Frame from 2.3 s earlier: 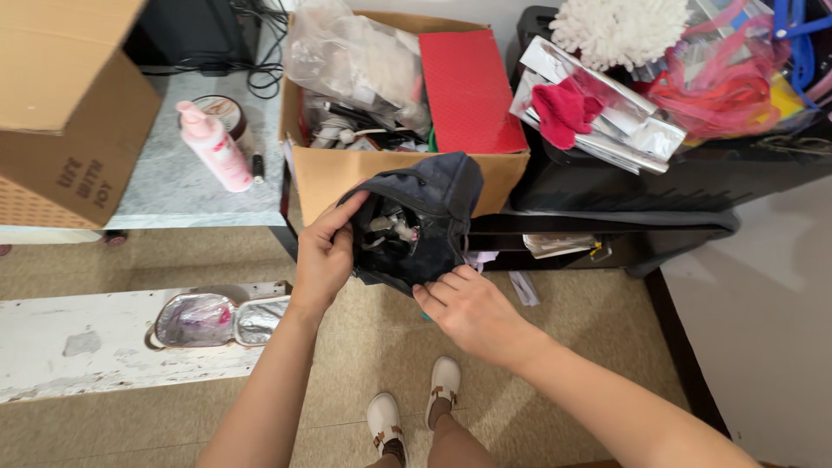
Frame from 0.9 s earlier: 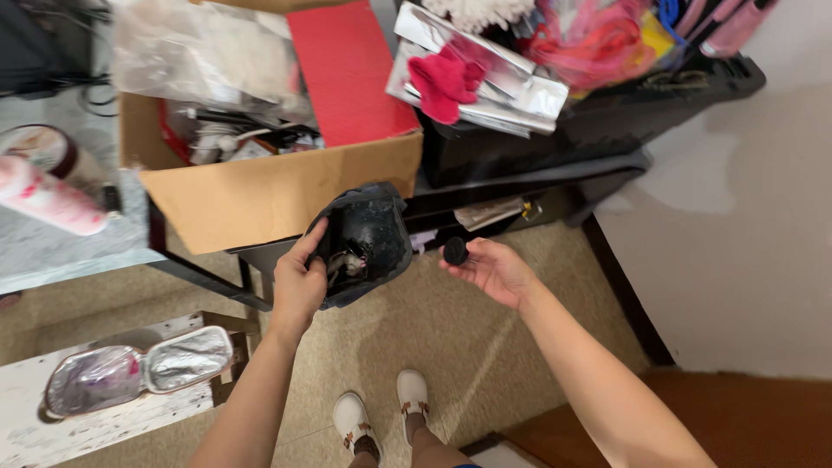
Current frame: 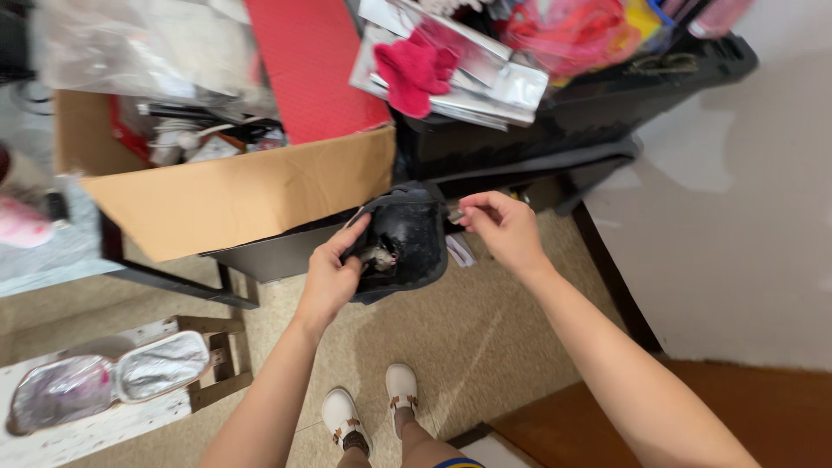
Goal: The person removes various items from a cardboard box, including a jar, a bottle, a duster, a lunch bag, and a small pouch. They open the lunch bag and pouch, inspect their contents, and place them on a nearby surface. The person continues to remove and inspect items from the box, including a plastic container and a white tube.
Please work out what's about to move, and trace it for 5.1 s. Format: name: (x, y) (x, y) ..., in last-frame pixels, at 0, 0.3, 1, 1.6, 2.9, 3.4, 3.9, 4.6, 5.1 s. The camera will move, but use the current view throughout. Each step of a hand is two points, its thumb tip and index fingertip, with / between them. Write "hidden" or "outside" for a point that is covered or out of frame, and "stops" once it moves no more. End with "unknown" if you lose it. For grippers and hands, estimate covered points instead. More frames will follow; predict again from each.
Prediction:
dark fabric pouch: (400, 242) (368, 230) (298, 238) (272, 256) (263, 310) (170, 345) (140, 344) (152, 332) (207, 317)
small white tube: hidden hidden hidden (255, 287) (208, 266) (125, 203) (94, 211) (69, 219) (69, 219)
left hand: (353, 263)/(370, 216) (314, 264)/(331, 212) (247, 287)/(251, 225) (214, 307)/(211, 246) (219, 291)/(225, 279) (132, 356)/(133, 339) (100, 358)/(112, 336) (109, 354)/(119, 326) (137, 338)/(146, 320)
right hand: (470, 210)/(463, 204) (409, 276)/(378, 266) (321, 276)/(298, 253) (271, 289)/(259, 267) (243, 253)/(230, 240) (165, 204)/(158, 197) (114, 227)/(111, 220) (136, 337)/(116, 327) (288, 378)/(248, 365)

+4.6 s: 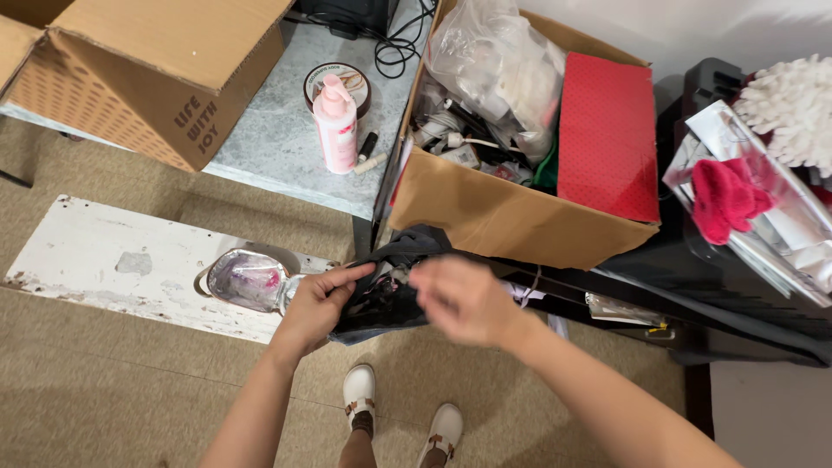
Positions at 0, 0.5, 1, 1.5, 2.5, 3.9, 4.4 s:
dark fabric pouch: (390, 286) (469, 308) (554, 311) (565, 308) (619, 347) (383, 286) (353, 294)
black tube with silver tip: hidden hidden hidden hidden hidden (428, 253) (400, 185)
left hand: (354, 286)/(372, 268) (409, 294)/(425, 285) (505, 309)/(527, 294) (515, 296)/(533, 280) (566, 334)/(606, 327) (342, 300)/(355, 267) (311, 310)/(326, 274)
right hand: (425, 297)/(418, 282) (509, 399)/(482, 368) (531, 329)/(525, 326) (555, 331)/(540, 317) (638, 408)/(640, 382) (444, 251)/(435, 245) (415, 193)/(420, 190)

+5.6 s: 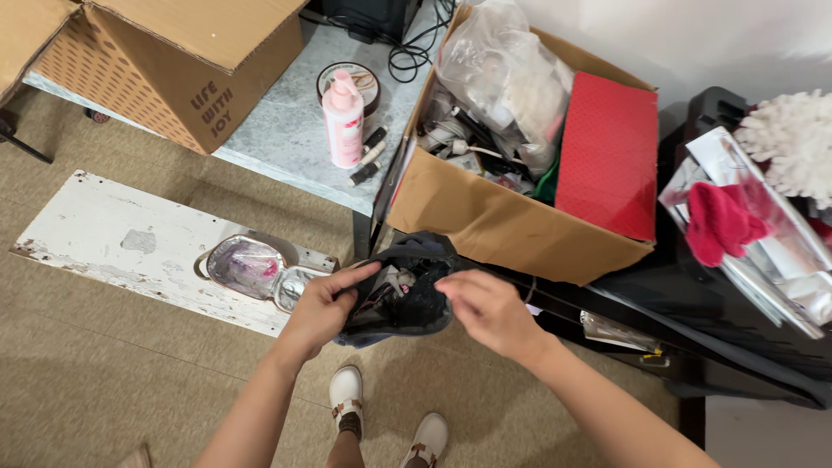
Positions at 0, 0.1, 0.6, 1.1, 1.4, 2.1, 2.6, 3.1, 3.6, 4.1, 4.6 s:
dark fabric pouch: (400, 291) (415, 290) (473, 310) (404, 299) (348, 291) (343, 278) (379, 274) (447, 281) (438, 279) (436, 281) (421, 277)
small black and clear case: hidden hidden hidden (452, 237) (378, 198) (269, 127) stops
left hand: (353, 296)/(379, 268) (367, 298)/(396, 269) (423, 303)/(452, 273) (358, 305)/(378, 269) (302, 301)/(322, 265) (296, 280)/(320, 248) (332, 270)/(347, 248) (396, 283)/(417, 260) (389, 287)/(409, 262) (389, 285)/(409, 258) (372, 278)/(389, 248)
right hand: (453, 298)/(443, 287) (458, 310)/(441, 291) (485, 311)/(488, 310) (467, 260)/(455, 252) (387, 207)/(388, 207) (328, 212)/(318, 203) (410, 352)/(389, 327) (438, 289)/(436, 288) (458, 286)/(452, 274) (466, 295)/(449, 293) (444, 267)/(433, 261)

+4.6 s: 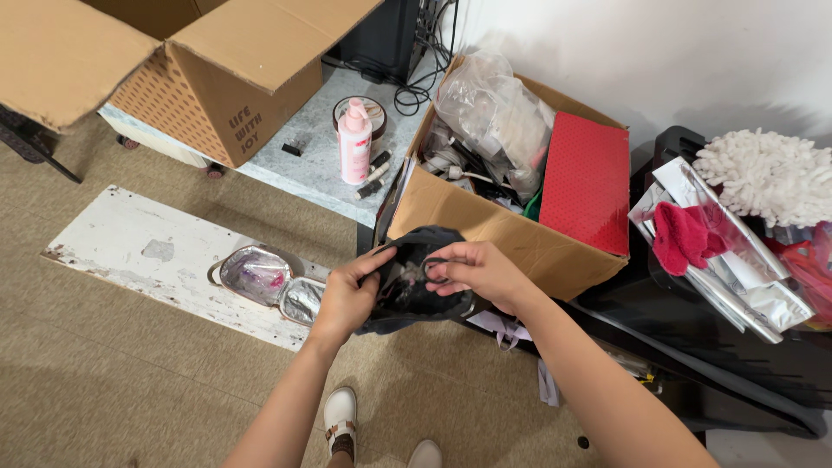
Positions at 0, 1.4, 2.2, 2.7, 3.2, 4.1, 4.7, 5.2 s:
dark fabric pouch: (419, 278) (402, 262) (468, 290) (445, 289) (439, 286) (437, 281) (437, 274) (446, 272)
black hair tie: (434, 270) (326, 176) stops
thin pink string: hidden hidden hidden (445, 301) (469, 283) (440, 307) (426, 289) hidden
left hand: (375, 277)/(392, 251) (361, 271)/(381, 249) (421, 288)/(446, 269) (404, 290)/(425, 269) (397, 286)/(414, 263) (392, 283)/(409, 264) (391, 281)/(409, 261) (398, 283)/(420, 260)
right hand: (440, 268)/(430, 265) (407, 292)/(393, 282) (440, 317)/(435, 311) (455, 306)/(445, 298) (479, 288)/(478, 271) (474, 308)/(464, 293) (480, 276)/(463, 269) (433, 288)/(427, 276)

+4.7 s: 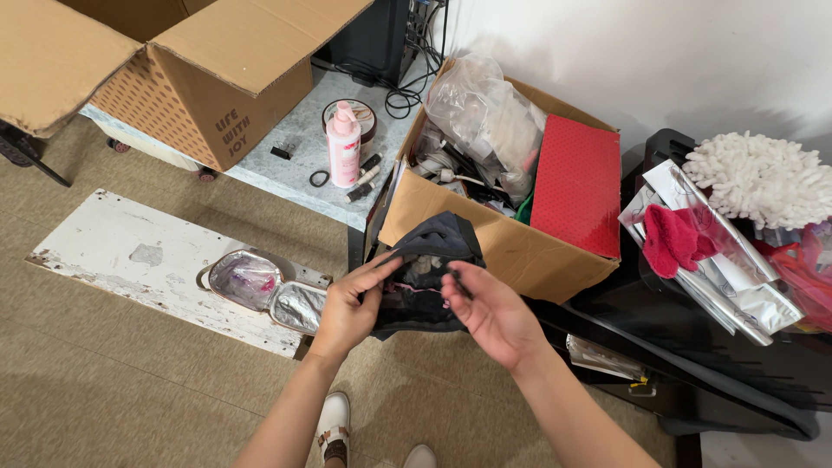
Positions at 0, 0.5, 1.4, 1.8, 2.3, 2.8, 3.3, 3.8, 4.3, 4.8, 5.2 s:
dark fabric pouch: (426, 273) (436, 271) (431, 286) (414, 285) (355, 286) (318, 284) (325, 284) (351, 276) (397, 286) (429, 285) (419, 288)
thin black hair clips: hidden hidden hidden hidden (379, 244) (303, 172) (302, 157) stops
thin pink string: (416, 289) hidden hidden hidden (349, 300) (308, 297) (318, 290) (338, 278) (388, 291) hidden hidden
left hand: (380, 281)/(398, 260) (388, 282)/(409, 260) (390, 287)/(406, 263) (375, 285)/(390, 261) (319, 286)/(328, 261) (279, 286)/(287, 263) (294, 283)/(301, 261) (310, 285)/(321, 266) (341, 286)/(354, 263) (383, 293)/(401, 273) (373, 292)/(390, 270)
right hand: (470, 274)/(453, 268) (425, 288)/(419, 275) (413, 307)/(417, 309) (407, 310)/(415, 304) (380, 255)/(381, 270) (316, 188)/(310, 201) (310, 191)/(311, 184) (363, 331)/(360, 318) (419, 371)/(401, 342) (411, 302)/(408, 298) (404, 315)/(403, 307)

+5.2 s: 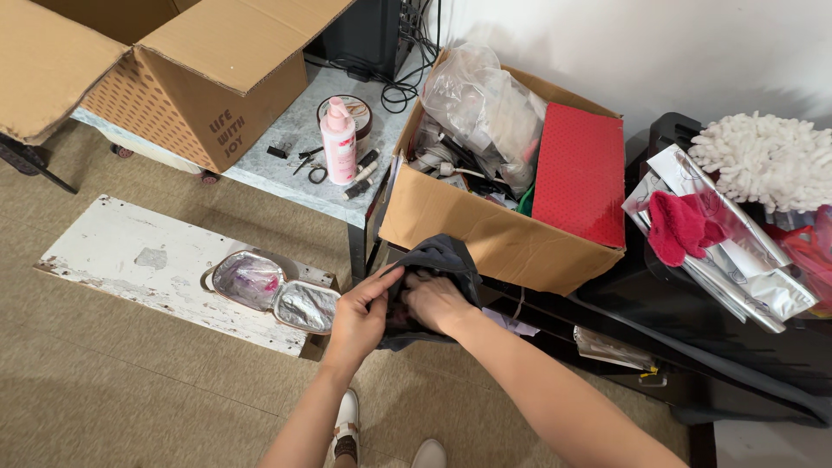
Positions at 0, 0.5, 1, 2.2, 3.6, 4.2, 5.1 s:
dark fabric pouch: (430, 286) (424, 277) (413, 280) (365, 274) (320, 281) (350, 306) (582, 450)
short black stick: hidden hidden hidden hidden (333, 198) (287, 181) hidden
left hand: (384, 292)/(399, 269) (375, 287)/(391, 263) (363, 287)/(380, 264) (323, 283)/(337, 262) (280, 292)/(288, 269) (310, 300)/(327, 282) (534, 429)/(573, 406)
right hand: (416, 313)/(414, 306) (398, 296)/(398, 292) (386, 309)/(381, 290) (366, 285)/(363, 271) (347, 209)/(342, 207) (357, 278)/(359, 262) outside

